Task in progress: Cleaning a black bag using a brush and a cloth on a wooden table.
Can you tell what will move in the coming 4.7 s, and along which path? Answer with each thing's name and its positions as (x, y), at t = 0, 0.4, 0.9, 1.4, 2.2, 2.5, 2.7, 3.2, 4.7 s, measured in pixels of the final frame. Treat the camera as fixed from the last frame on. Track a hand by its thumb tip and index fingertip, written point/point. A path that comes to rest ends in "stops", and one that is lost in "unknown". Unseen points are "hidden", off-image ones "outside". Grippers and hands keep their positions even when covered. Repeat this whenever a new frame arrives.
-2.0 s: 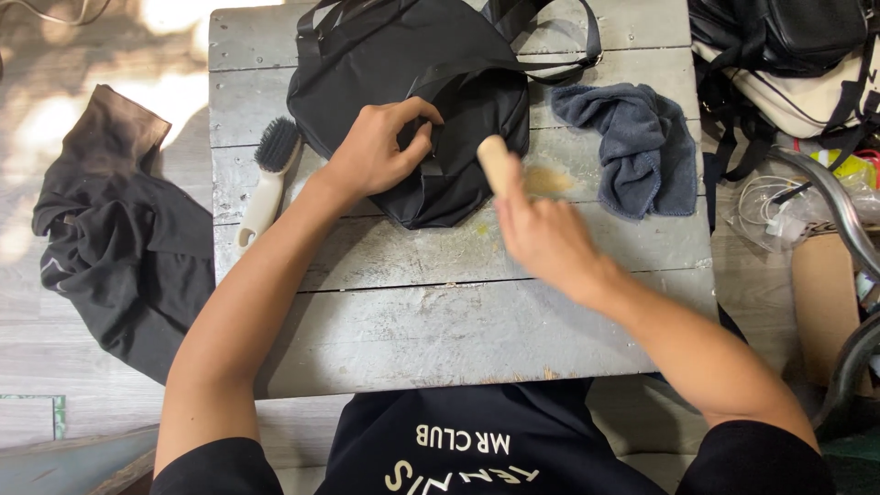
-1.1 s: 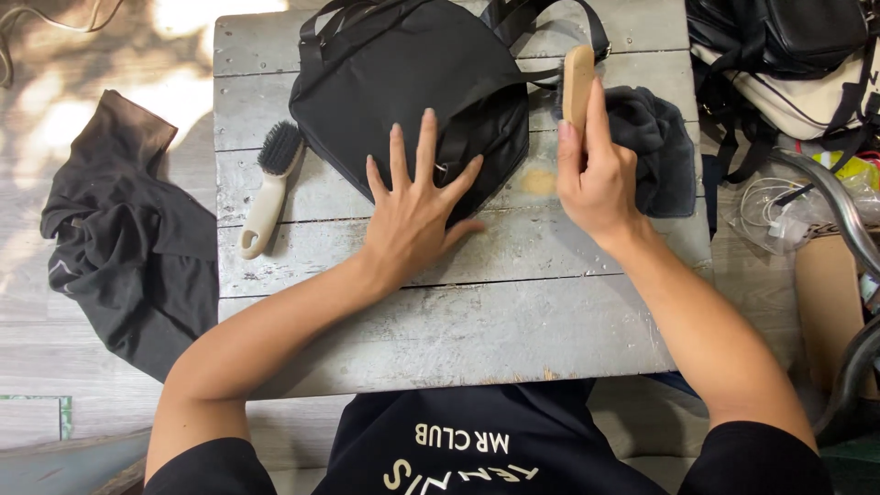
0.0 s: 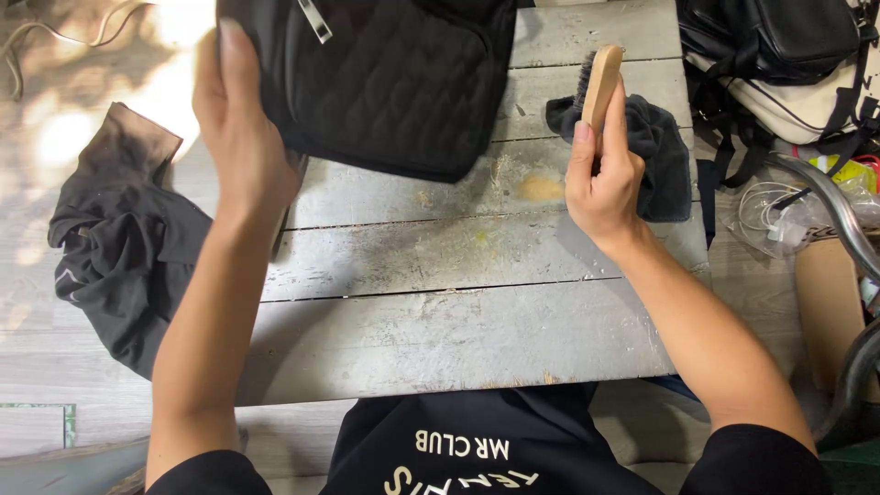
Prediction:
small black backpack: (385, 69) (435, 112) (447, 143) (460, 144) (460, 143) (459, 143) (460, 143) (463, 143) (460, 135)
wooden-handled brush: (598, 92) (541, 113) (512, 140) (464, 200) (459, 200) (514, 145) (444, 235) (464, 215) (498, 177)
left hand: (227, 32)/(259, 42) (347, 152)/(357, 140) (371, 225)/(356, 257) (410, 150)/(406, 116) (406, 153)/(404, 120) (406, 153)/(407, 122) (405, 154)/(406, 121) (406, 153)/(411, 131) (395, 138)/(402, 130)
right hand: (586, 130)/(615, 83) (560, 143)/(563, 102) (531, 157)/(518, 129) (484, 210)/(463, 187) (473, 213)/(455, 186) (531, 165)/(516, 137) (472, 247)/(442, 230) (491, 216)/(453, 209) (509, 194)/(488, 161)

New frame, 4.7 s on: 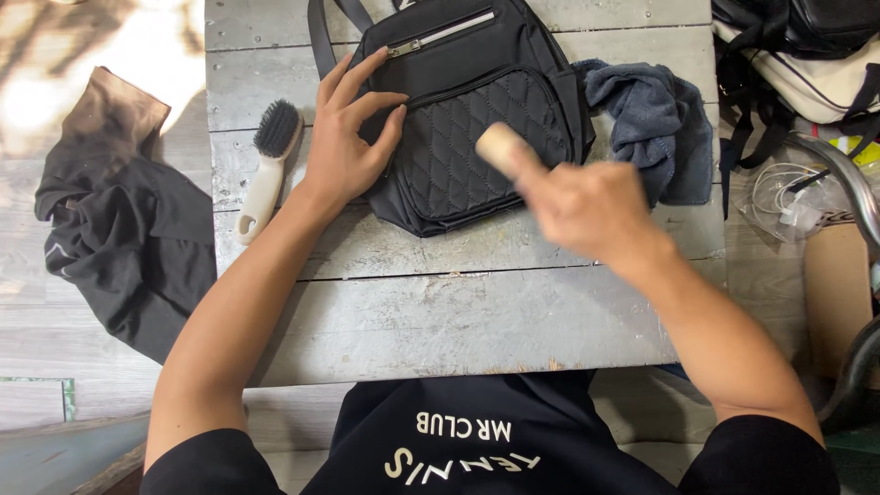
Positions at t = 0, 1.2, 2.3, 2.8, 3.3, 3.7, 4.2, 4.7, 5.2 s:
small black backpack: (470, 107) (471, 106) (474, 125) (486, 127) (486, 128) (486, 129) (486, 126) (470, 114) (471, 115)
wooden-handled brush: (510, 155) (558, 136) (549, 89) (458, 166) (460, 189) (470, 185) (475, 207) (468, 204) (465, 208)
left hand: (399, 110)/(406, 101) (399, 109)/(409, 100) (417, 130)/(428, 129) (413, 138)/(433, 136) (404, 137)/(433, 129) (433, 149)/(434, 130) (420, 142)/(429, 130) (398, 120)/(409, 111) (405, 120)/(407, 113)
right hand: (522, 174)/(500, 138) (572, 165)/(541, 120) (556, 114)/(539, 85) (483, 185)/(450, 156) (484, 203)/(455, 184) (495, 199)/(466, 176) (499, 221)/(461, 202) (494, 223)/(467, 196) (490, 226)/(461, 199)

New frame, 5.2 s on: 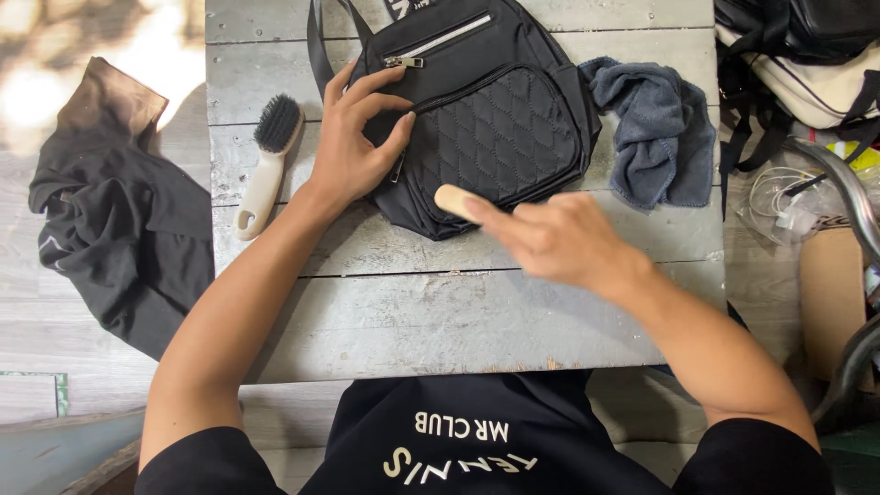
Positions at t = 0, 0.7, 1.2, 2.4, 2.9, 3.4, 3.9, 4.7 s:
small black backpack: (476, 113) (475, 112) (485, 119) (498, 134) stops
wooden-handled brush: (469, 206) (517, 147) (503, 147) (560, 101) (457, 168) (472, 187) (492, 161) (504, 162)
left hand: (410, 117)/(412, 110) (410, 116)/(412, 111) (429, 135)/(426, 123) (439, 139)/(439, 139) (424, 134)/(437, 130) (420, 142)/(434, 135) (411, 130)/(430, 123) (434, 141)/(430, 126)
right hand: (493, 225)/(466, 197) (524, 164)/(507, 123) (508, 166)/(492, 123) (563, 121)/(559, 92) (479, 188)/(453, 156) (498, 206)/(469, 178) (518, 173)/(486, 148) (522, 169)/(490, 148)

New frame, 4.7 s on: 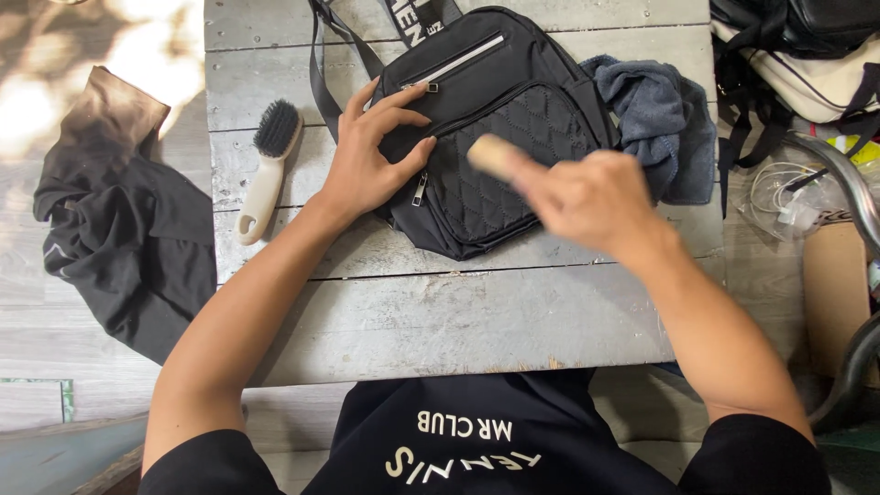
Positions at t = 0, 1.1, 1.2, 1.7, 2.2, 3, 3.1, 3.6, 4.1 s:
wooden-handled brush: (502, 162) (475, 186) (493, 163) (541, 119) (527, 126) (550, 130) (489, 186) (489, 190) (522, 149)
right hand: (521, 169)/(488, 149) (502, 204)/(476, 182) (518, 174)/(483, 150) (561, 136)/(535, 98) (540, 147)/(527, 106) (559, 166)/(552, 105) (520, 215)/(479, 164) (510, 216)/(480, 173) (542, 169)/(505, 129)

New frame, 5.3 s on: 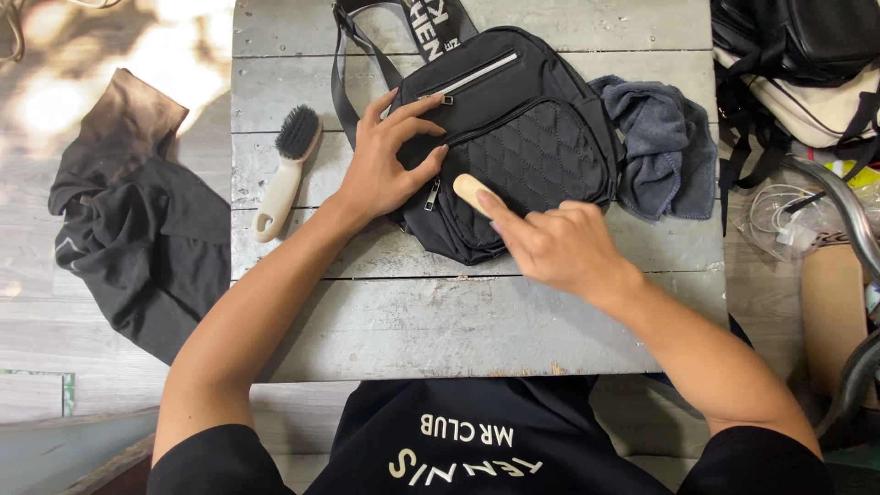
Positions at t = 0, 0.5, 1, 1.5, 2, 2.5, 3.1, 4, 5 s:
wooden-handled brush: (483, 199) (504, 178) (545, 144) (560, 129) (552, 134) (509, 166) (501, 181) (532, 147) (534, 140)
right hand: (506, 223)/(481, 190) (518, 193)/(488, 157) (556, 163)/(530, 117) (572, 155)/(561, 124) (559, 159)/(550, 113) (517, 187)/(502, 146) (516, 197)/(486, 166) (553, 163)/(520, 124) (545, 169)/(534, 123)

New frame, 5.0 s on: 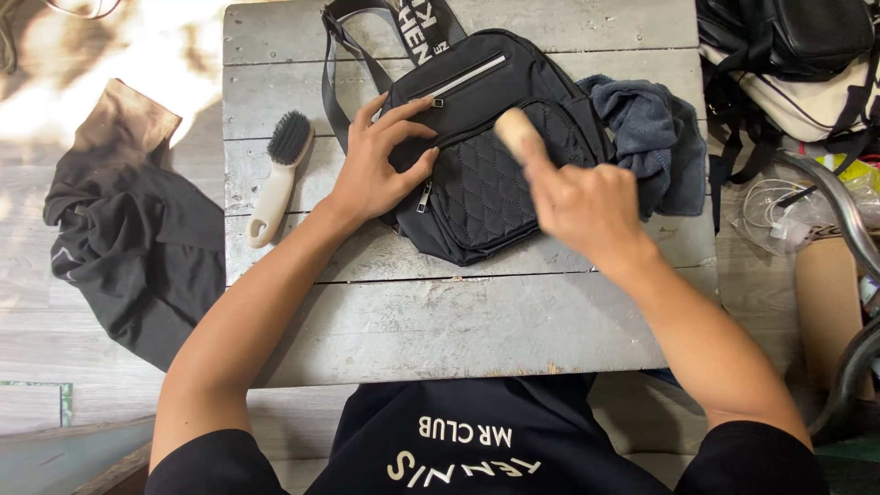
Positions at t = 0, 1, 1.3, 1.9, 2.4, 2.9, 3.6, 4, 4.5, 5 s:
wooden-handled brush: (523, 140) (471, 198) (542, 132) (477, 193) (475, 203) (479, 200) (506, 160) (545, 133) (509, 172) (482, 204)
right hand: (535, 169)/(522, 124) (498, 221)/(472, 196) (544, 159)/(538, 117) (501, 219)/(475, 185) (500, 230)/(474, 199) (500, 220)/(472, 189) (515, 182)/(498, 138) (555, 158)/(543, 119) (521, 195)/(497, 155) (508, 225)/(477, 200)

